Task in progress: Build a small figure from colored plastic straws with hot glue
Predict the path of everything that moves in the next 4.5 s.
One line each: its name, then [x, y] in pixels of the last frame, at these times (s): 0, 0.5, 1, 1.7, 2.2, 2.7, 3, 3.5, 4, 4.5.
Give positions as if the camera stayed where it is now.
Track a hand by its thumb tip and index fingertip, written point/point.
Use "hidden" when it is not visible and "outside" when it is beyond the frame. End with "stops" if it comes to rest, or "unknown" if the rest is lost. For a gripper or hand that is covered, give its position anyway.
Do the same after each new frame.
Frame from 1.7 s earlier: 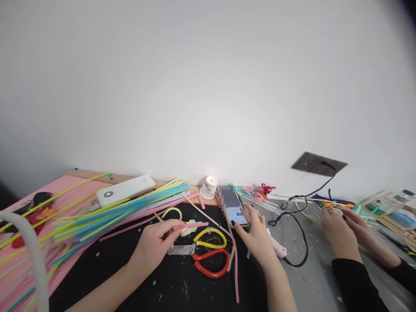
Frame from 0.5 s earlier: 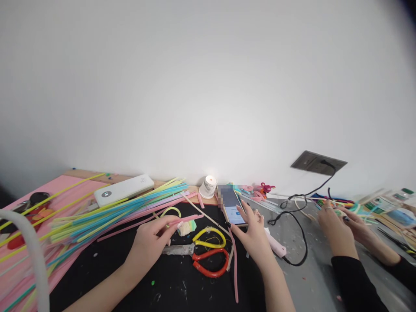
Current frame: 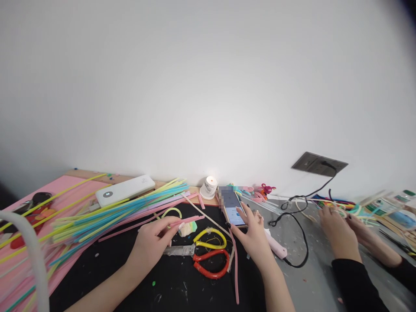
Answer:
right hand: [235, 223]/[241, 204] [233, 225]/[238, 205] [234, 224]/[240, 205] [233, 222]/[239, 203] [239, 220]/[239, 205] [246, 206]/[243, 211] [238, 206]/[235, 195] [237, 212]/[236, 190] stops

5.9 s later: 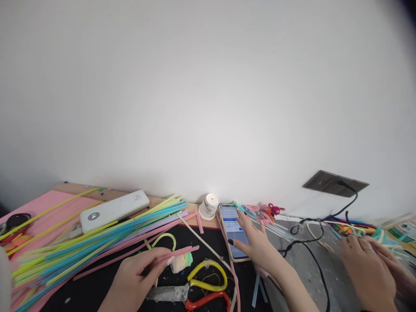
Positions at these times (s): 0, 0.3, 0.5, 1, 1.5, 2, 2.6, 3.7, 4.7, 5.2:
bunch of short pink straw pieces: [177, 253] [177, 252] [177, 252] [177, 252] [180, 255] [181, 266] [181, 268] [182, 268] [184, 271] [180, 269]
left hand: [169, 258]/[171, 259] [169, 257]/[171, 258] [168, 257]/[170, 259] [169, 259]/[171, 260] [169, 261]/[172, 264] [175, 266]/[179, 272] [175, 266]/[180, 271] [173, 268]/[182, 262] [173, 274]/[180, 270] [177, 272]/[184, 267]
right hand: [236, 238]/[237, 210] [239, 241]/[239, 211] [241, 244]/[241, 213] [243, 250]/[242, 218] [231, 253]/[225, 228] [195, 267]/[188, 267] [194, 270]/[189, 272] [193, 270]/[188, 273] [190, 274]/[184, 272] [192, 272]/[185, 273]

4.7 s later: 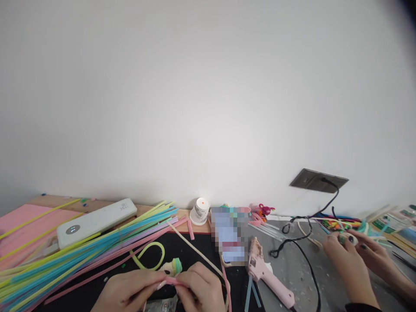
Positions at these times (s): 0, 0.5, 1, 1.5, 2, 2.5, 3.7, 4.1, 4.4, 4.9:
bunch of short pink straw pieces: [172, 281] [167, 279] [170, 276] [167, 277] [167, 275] [166, 274] [166, 280] [146, 245] [146, 245] [138, 241]
scissors with red and yellow handles: [170, 306] [170, 306] [170, 306] [170, 306] [170, 306] [170, 306] [170, 306] [178, 303] [178, 303] [201, 266]
left hand: [160, 285]/[167, 279] [164, 282]/[172, 277] [158, 279]/[168, 277] [158, 279]/[168, 277] [154, 275]/[160, 279] [157, 274]/[161, 280] [164, 284]/[173, 280] [147, 252]/[156, 242] [145, 249]/[154, 243] [138, 245]/[146, 247]
right hand: [178, 283]/[172, 282] [180, 281]/[173, 283] [181, 282]/[176, 281] [183, 276]/[180, 286] [186, 274]/[183, 280] [183, 277]/[179, 283] [186, 278]/[179, 276] [200, 311]/[191, 290] outside/[190, 299] [196, 283]/[211, 285]

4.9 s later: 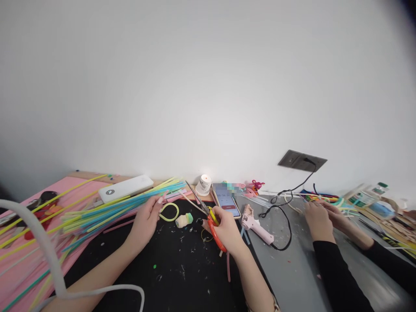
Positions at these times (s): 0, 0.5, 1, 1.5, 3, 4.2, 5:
bunch of short pink straw pieces: [161, 198] [173, 206] [175, 207] [176, 208] [172, 208] [172, 212] [177, 214]
scissors with red and yellow handles: [208, 215] [199, 219] [196, 224] [195, 224] [206, 217] [199, 218] [199, 218]
short pink straw piece: [196, 198] [196, 198] [196, 198] [196, 198] hidden [196, 198] [181, 215]
left hand: [162, 199]/[166, 204] [173, 208]/[178, 211] [175, 209]/[177, 216] [176, 209]/[178, 216] [173, 207]/[177, 212] [177, 207]/[177, 214] [179, 210]/[181, 213]
right hand: [205, 223]/[216, 223] [197, 229]/[206, 228] [194, 235]/[205, 234] [193, 236]/[204, 236] [204, 221]/[214, 229] [200, 196]/[198, 201] [188, 218]/[180, 218]

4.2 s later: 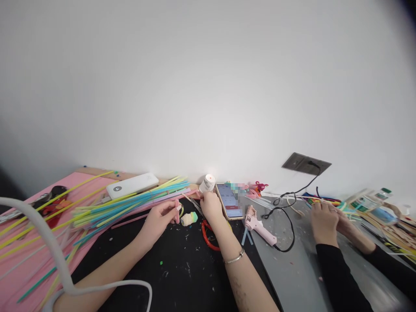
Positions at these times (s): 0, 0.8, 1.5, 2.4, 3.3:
bunch of short pink straw pieces: [177, 211] [183, 213] [187, 214] [170, 236] [162, 238]
short pink straw piece: [200, 198] [188, 214] [194, 213] [205, 211] [205, 213]
left hand: [183, 206]/[183, 213] [185, 209]/[187, 212] [188, 212]/[188, 211] [170, 220]/[170, 224] [161, 203]/[163, 205]
right hand: [204, 196]/[202, 200] [194, 217]/[186, 216] [198, 216]/[193, 215] [211, 209]/[202, 216] [208, 210]/[201, 219]

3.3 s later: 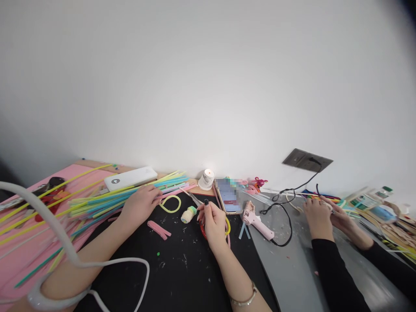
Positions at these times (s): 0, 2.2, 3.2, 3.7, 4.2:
long pink straw: hidden [171, 195] [163, 190] [168, 188] [164, 189]
long pink straw: hidden [171, 197] [163, 192] [168, 190] [164, 190]
left hand: [159, 196]/[162, 198] [170, 190]/[170, 206] [165, 187]/[165, 200] [167, 186]/[167, 196] [171, 190]/[169, 199]
right hand: [206, 203]/[198, 213] [208, 199]/[205, 200] [201, 205]/[203, 203] [208, 202]/[211, 201] [200, 209]/[203, 206]

